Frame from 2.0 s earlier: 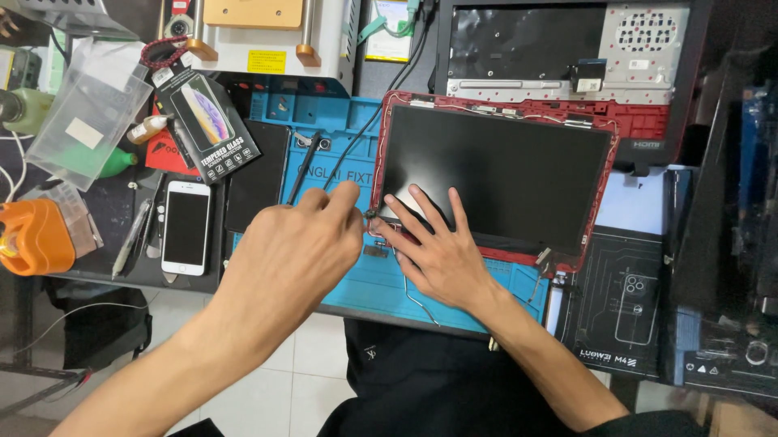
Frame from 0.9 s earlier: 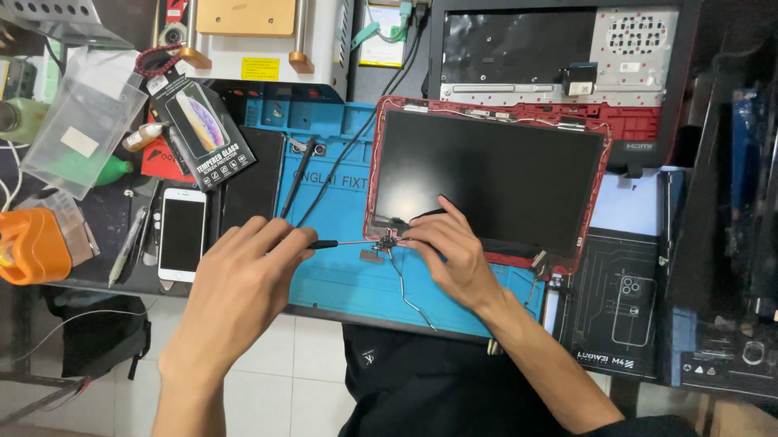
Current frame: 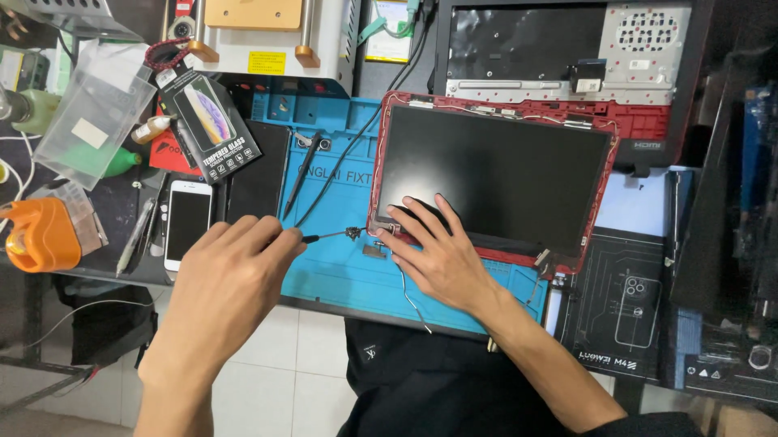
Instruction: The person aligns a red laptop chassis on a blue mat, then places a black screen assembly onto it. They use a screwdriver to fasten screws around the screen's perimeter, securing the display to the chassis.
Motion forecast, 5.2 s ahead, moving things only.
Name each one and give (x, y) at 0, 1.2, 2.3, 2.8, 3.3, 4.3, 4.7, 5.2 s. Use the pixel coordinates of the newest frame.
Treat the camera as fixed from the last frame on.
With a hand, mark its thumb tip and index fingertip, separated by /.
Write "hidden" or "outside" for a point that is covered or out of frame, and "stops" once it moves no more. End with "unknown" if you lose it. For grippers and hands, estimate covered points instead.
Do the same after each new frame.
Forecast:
black-handled screwdriver: (316, 238) (369, 245) hidden hidden hidden hidden hidden (337, 257)
left hand: (295, 257)/(287, 251) (338, 285)/(343, 270) (336, 262)/(333, 257) (324, 273)/(341, 246) (333, 275)/(344, 257) (321, 264)/(326, 254) (328, 269)/(331, 257) (322, 269)/(303, 265)
right hand: (395, 261)/(377, 232) (396, 259)/(379, 232) (400, 259)/(385, 234) (400, 259)/(391, 230) (400, 259)/(389, 235) (399, 257)/(384, 230) (399, 258)/(384, 231) (404, 255)/(401, 241)

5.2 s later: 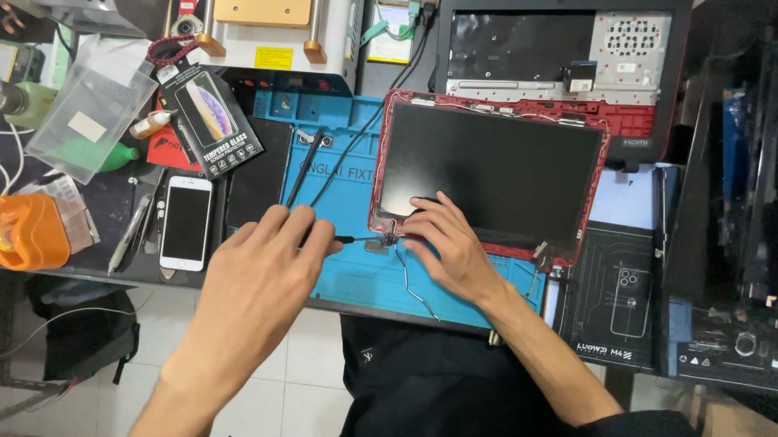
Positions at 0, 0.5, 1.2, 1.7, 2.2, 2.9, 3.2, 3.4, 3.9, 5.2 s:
left hand: (333, 252)/(314, 247) (330, 259)/(326, 244) (311, 262)/(330, 241) (318, 262)/(336, 244) (362, 265)/(371, 245) (360, 256)/(366, 251) (356, 257)/(374, 230) (363, 260)/(376, 243) (357, 261)/(368, 251) (349, 265)/(371, 245)
right hand: (407, 247)/(404, 233) (408, 251)/(409, 243) (399, 256)/(392, 233) (403, 253)/(394, 235) (409, 260)/(396, 237) (414, 263)/(406, 244) (411, 262)/(402, 240) (416, 264)/(402, 236) (436, 250)/(437, 191) (406, 241)/(400, 192)

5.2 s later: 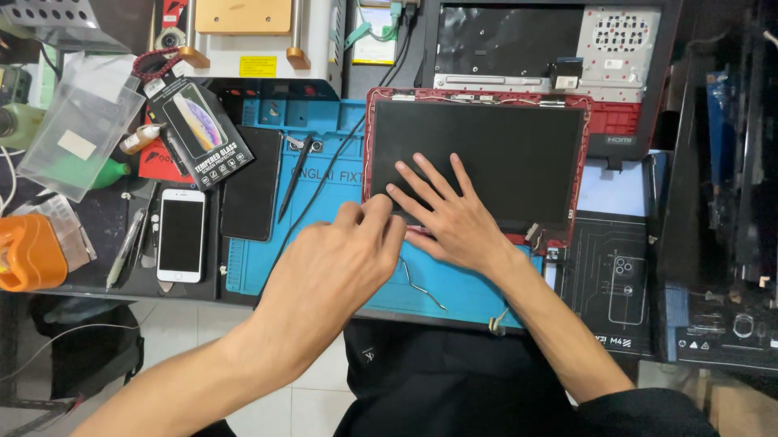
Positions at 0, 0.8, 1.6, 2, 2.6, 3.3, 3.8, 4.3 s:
black-handled screwdriver: hidden hidden hidden hidden (366, 220) (322, 224) (332, 235) (304, 228)
left hand: (345, 261)/(365, 239) (339, 252)/(350, 237) (364, 244)/(378, 220) (348, 254)/(369, 223) (327, 249)/(336, 229) (304, 241)/(300, 228) (319, 249)/(312, 239) (291, 252)/(285, 248)
right hand: (402, 236)/(393, 188) (406, 235)/(389, 217) (407, 238)/(397, 219) (409, 236)/(398, 220) (404, 232)/(393, 211) (410, 224)/(407, 216) (405, 226)/(397, 213) (393, 230)/(391, 199)

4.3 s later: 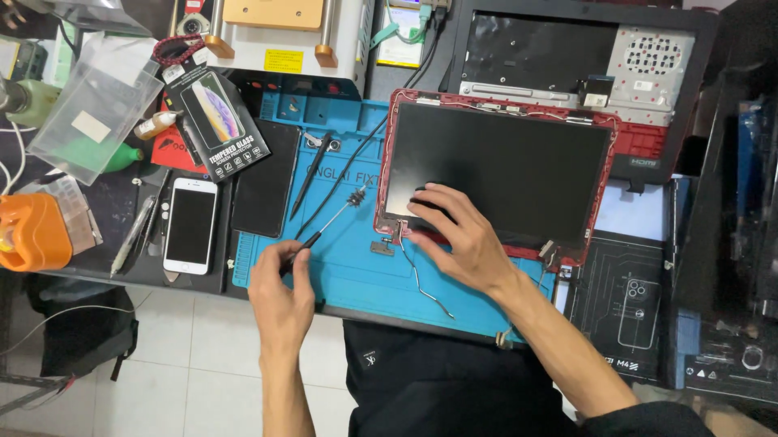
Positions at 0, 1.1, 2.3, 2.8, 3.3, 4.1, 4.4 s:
black-handled screwdriver: (322, 232) (343, 208) stops
metal laptop hinge bracket: (383, 244) (383, 244) (389, 242) (393, 246) (416, 237) (478, 235) (563, 189)
left hand: (304, 253)/(298, 248) (355, 232)/(343, 223) (385, 223)/(380, 219) (383, 226)/(377, 216) (416, 233)/(410, 227) (481, 222)/(477, 221) (577, 190)/(575, 171)
right hand: (411, 240)/(412, 209) (399, 249)/(398, 223) (401, 249)/(401, 227) (408, 258)/(396, 228) (428, 236)/(425, 231) (486, 228)/(486, 231) (578, 191)/(578, 180)

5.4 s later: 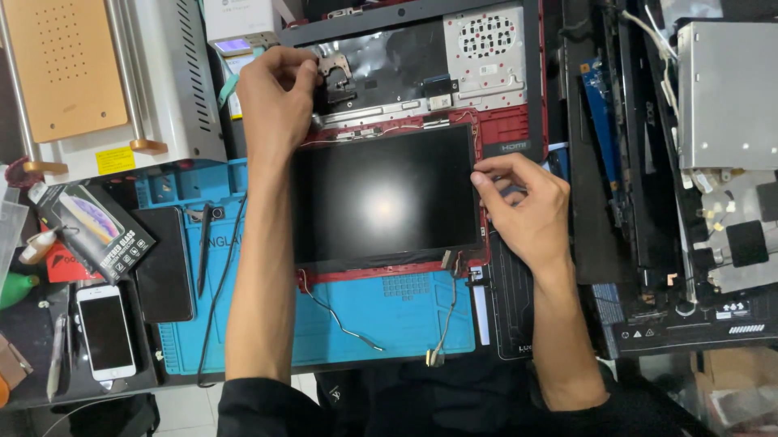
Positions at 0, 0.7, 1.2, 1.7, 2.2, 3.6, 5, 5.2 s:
red-framed laptop screen assembly: (384, 198) (364, 205) (374, 213) (375, 211) (372, 210) (345, 207) stops
black-handled screwdriver: (236, 291) (236, 291) (232, 300) (219, 319) (216, 313) (237, 240) (410, 287) (416, 285)
left hand: (307, 63)/(309, 61) (338, 254)/(334, 238) (232, 312)/(224, 316) (216, 336)/(210, 340) (216, 323)/(207, 327) (240, 261)/(230, 240) (385, 311)/(397, 288) (390, 314)/(399, 288)
right hand: (478, 174)/(481, 167) (450, 283)/(449, 256) (457, 257)/(469, 218) (457, 255)/(476, 213) (458, 253)/(475, 211) (443, 239)/(452, 201) (448, 280)/(455, 231) (449, 279)/(455, 232)

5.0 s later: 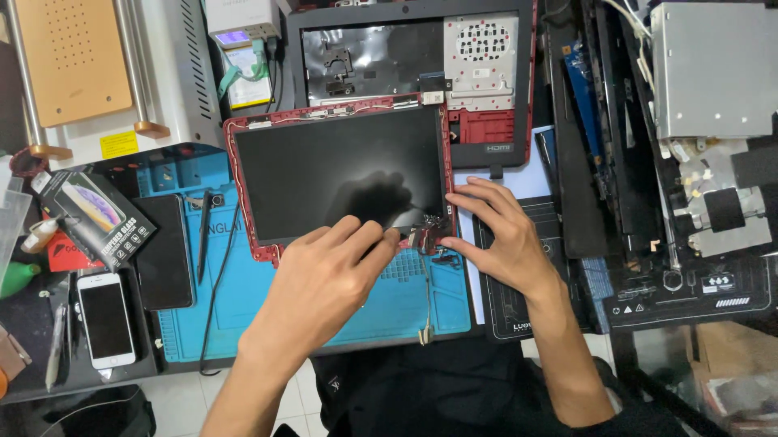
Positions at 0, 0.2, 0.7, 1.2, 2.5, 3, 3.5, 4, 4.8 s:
left hand: (380, 259)/(390, 236) (384, 261)/(392, 236) (385, 267)/(396, 243) (433, 275)/(433, 261) (457, 250)/(456, 253) (483, 248)/(475, 231) (471, 255)/(459, 240) (477, 263)/(480, 226) (466, 258)/(459, 235)
right hand: (444, 246)/(449, 196) (444, 244)/(449, 196) (444, 245)/(450, 205) (456, 237)/(452, 204) (457, 239)/(458, 208) (459, 246)/(458, 214) (457, 241)/(461, 212) (456, 244)/(458, 214) (457, 236)/(461, 206)

